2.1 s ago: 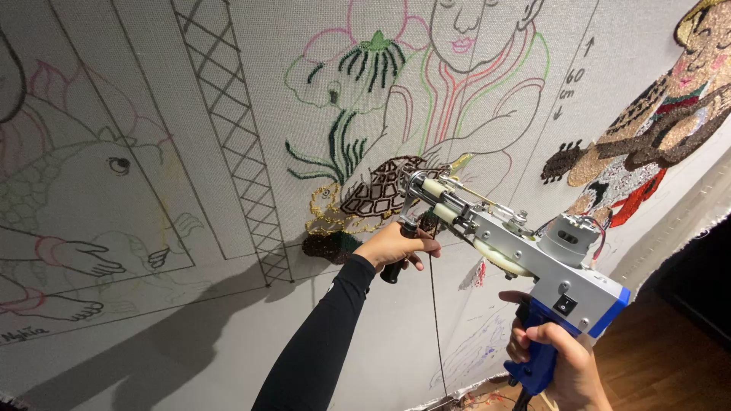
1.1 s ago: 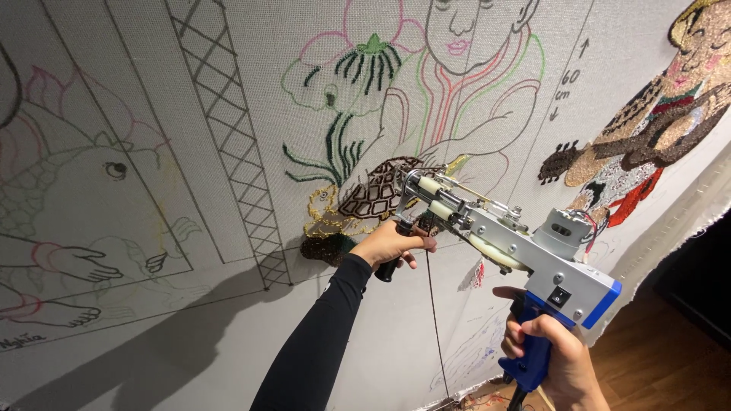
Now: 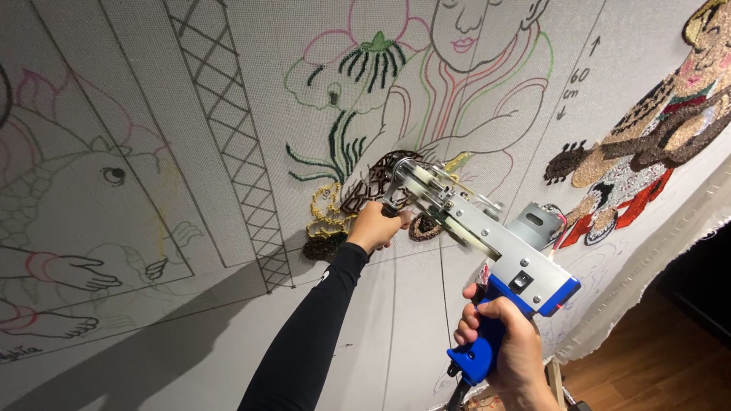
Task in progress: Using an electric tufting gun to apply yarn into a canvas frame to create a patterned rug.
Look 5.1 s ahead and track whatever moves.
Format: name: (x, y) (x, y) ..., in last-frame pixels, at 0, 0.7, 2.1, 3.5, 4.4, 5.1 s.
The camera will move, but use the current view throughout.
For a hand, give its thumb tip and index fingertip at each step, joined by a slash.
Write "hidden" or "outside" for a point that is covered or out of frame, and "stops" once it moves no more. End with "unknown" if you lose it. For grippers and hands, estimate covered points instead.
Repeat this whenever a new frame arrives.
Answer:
silver and blue tufting gun: (500, 240) (502, 241) (491, 255) (500, 254) (558, 266) (552, 261)
dark brown yarn strand: (445, 303) (455, 302) (471, 322) (472, 325) (462, 325) (451, 326)
left hand: (411, 214)/(400, 228) (402, 217)/(397, 221) (419, 209)/(419, 224) (421, 215)/(426, 212) (454, 234)/(460, 241) (447, 239)/(451, 245)
right hand: (486, 307)/(468, 293) (489, 308)/(466, 287) (524, 308)/(521, 285) (529, 312)/(524, 280) (570, 338)/(539, 294) (562, 333)/(531, 291)

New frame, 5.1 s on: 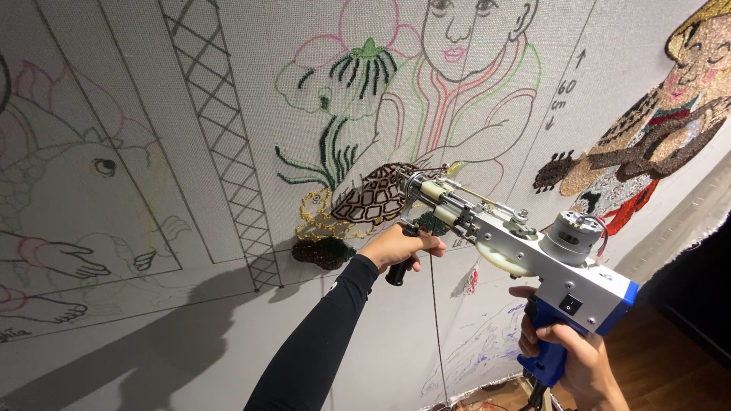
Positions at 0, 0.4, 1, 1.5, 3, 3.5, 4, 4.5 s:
silver and blue tufting gun: (537, 264) (533, 259) (537, 261) (524, 250) (500, 237) (527, 249) (566, 277) (488, 282)
dark brown yarn strand: (437, 325) (436, 326) (437, 326) (437, 321) (452, 285) (454, 314) (459, 328) (416, 358)
left hand: (437, 240)/(440, 247) (434, 241)/(437, 246) (440, 238)/(439, 246) (433, 226)/(433, 236) (418, 212)/(416, 225) (437, 219)/(434, 219) (464, 241)/(466, 245) (388, 271)/(384, 274)
right hand: (543, 334)/(515, 292) (540, 329)/(514, 290) (543, 331)/(516, 292) (528, 318)/(500, 286) (491, 306)/(471, 288) (522, 321)/(495, 290) (574, 356)/(533, 315) (567, 344)/(500, 308)

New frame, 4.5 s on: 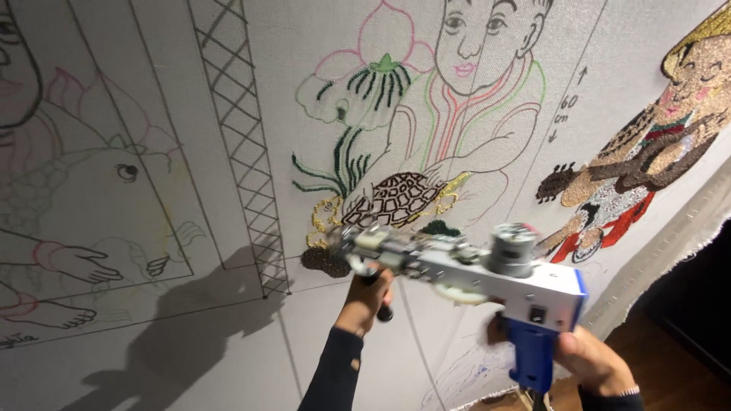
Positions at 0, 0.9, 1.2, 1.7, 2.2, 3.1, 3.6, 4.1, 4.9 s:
silver and blue tufting gun: (491, 283) (367, 302) (367, 294) (361, 299) (363, 314) (368, 335) (370, 341) (383, 321) (452, 318)
dark brown yarn strand: (420, 360) (340, 378) (346, 381) (340, 382) (338, 390) (339, 397) (340, 399) (350, 395) (388, 382)
left hand: (391, 273)/(388, 277) (306, 336)/(308, 340) (307, 336)/(314, 334) (305, 341)/(308, 348) (303, 351)/(306, 354) (305, 364)/(305, 362) (307, 362)/(306, 364) (317, 348)/(318, 352) (366, 337)/(364, 347)
right hand: (571, 341)/(504, 308) (402, 184)/(406, 183) (401, 185)/(406, 187) (411, 194)/(411, 190) (415, 197)/(417, 184) (402, 213)/(407, 188) (393, 223)/(399, 191) (479, 293)/(437, 310) (486, 351)/(468, 353)

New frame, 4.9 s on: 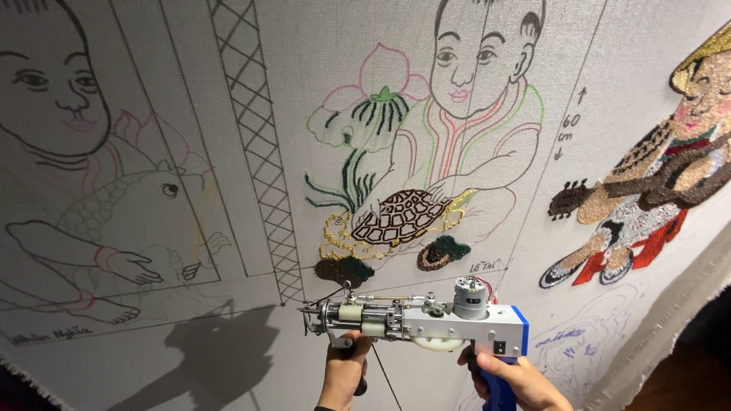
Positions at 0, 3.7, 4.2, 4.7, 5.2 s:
silver and blue tufting gun: (451, 325) (475, 296) (439, 227) (330, 232) (404, 265)
dark brown yarn strand: (388, 382) (421, 341) (458, 326) (436, 358) (530, 326)
left hand: (370, 338)/(368, 348) (410, 309)/(412, 315) (392, 248)/(397, 249) (306, 254)/(309, 259) (352, 283)/(355, 282)
right hand: (479, 356)/(465, 361) (565, 306)/(506, 311) (554, 307)/(522, 299) (682, 286)/(651, 276) outside

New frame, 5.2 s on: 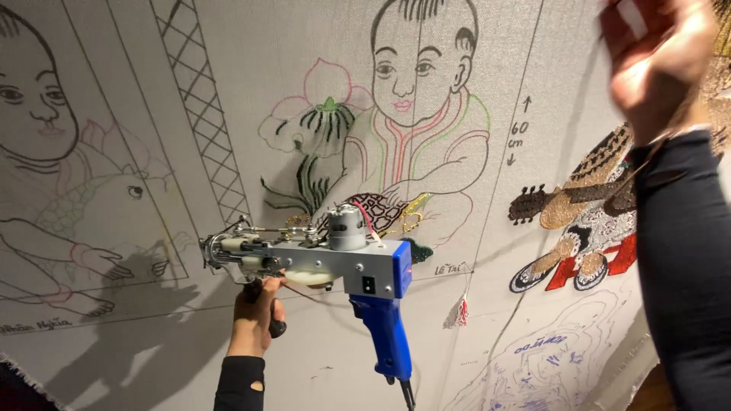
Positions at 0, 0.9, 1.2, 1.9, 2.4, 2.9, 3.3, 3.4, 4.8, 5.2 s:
silver and blue tufting gun: (331, 265) (345, 254) (350, 254) (436, 267) (466, 266) (487, 270) (497, 270) (498, 269) (488, 266) (479, 262)
dark brown yarn strand: (423, 320) (491, 296) (332, 359) (347, 349) (368, 347) (381, 340) (386, 335) (385, 334) (381, 316) (377, 314)
left hand: (275, 280)/(283, 281) (273, 279)/(279, 274) (280, 283)/(286, 277) (344, 267)/(349, 273) (373, 267)/(375, 275) (393, 257)/(389, 265) (401, 251)/(404, 261) (401, 251)/(405, 260) (403, 238)/(407, 244) (403, 238)/(409, 244)
right hand: (644, 18)/(622, 25) (513, 202)/(499, 201) (479, 273)/(471, 259) (454, 303)/(431, 305) (479, 300)/(457, 308) (492, 306)/(473, 310) (500, 309)/(482, 311) (500, 309)/(482, 310) (476, 306)/(465, 309) (460, 300)/(453, 305)

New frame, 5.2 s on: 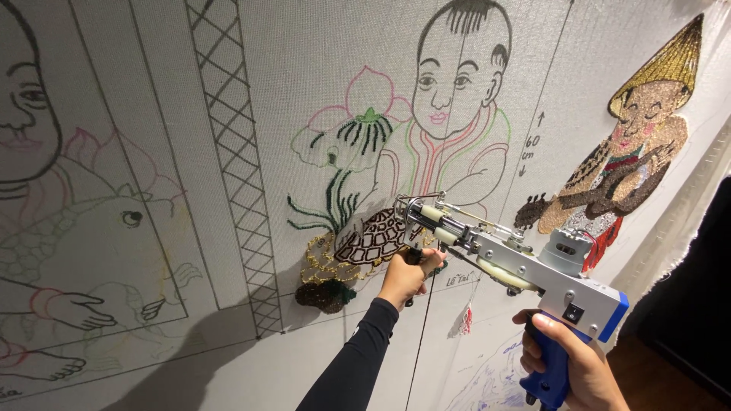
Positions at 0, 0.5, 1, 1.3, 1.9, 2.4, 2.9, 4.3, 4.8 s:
silver and blue tufting gun: (539, 275) (537, 278) (535, 281) (533, 278) (532, 276) (510, 265) (488, 266) stops
dark brown yarn strand: (421, 340) (418, 341) (416, 344) (415, 345) (414, 344) (411, 337) (397, 337) (398, 344) (411, 344)
left hand: (444, 254)/(442, 260) (445, 255)/(442, 260) (443, 254)/(442, 260) (443, 254)/(443, 258) (441, 253)/(442, 257) (432, 246)/(433, 251) (416, 238)/(412, 251) (415, 230)/(412, 246) (415, 229)/(411, 243)
right hand: (537, 318)/(518, 322) (531, 320)/(521, 322) (529, 320)/(518, 320) (529, 317)/(515, 322) (525, 315)/(513, 319) (501, 303)/(494, 309) (473, 306)/(479, 309) (470, 300)/(473, 303) (470, 302)/(472, 307)

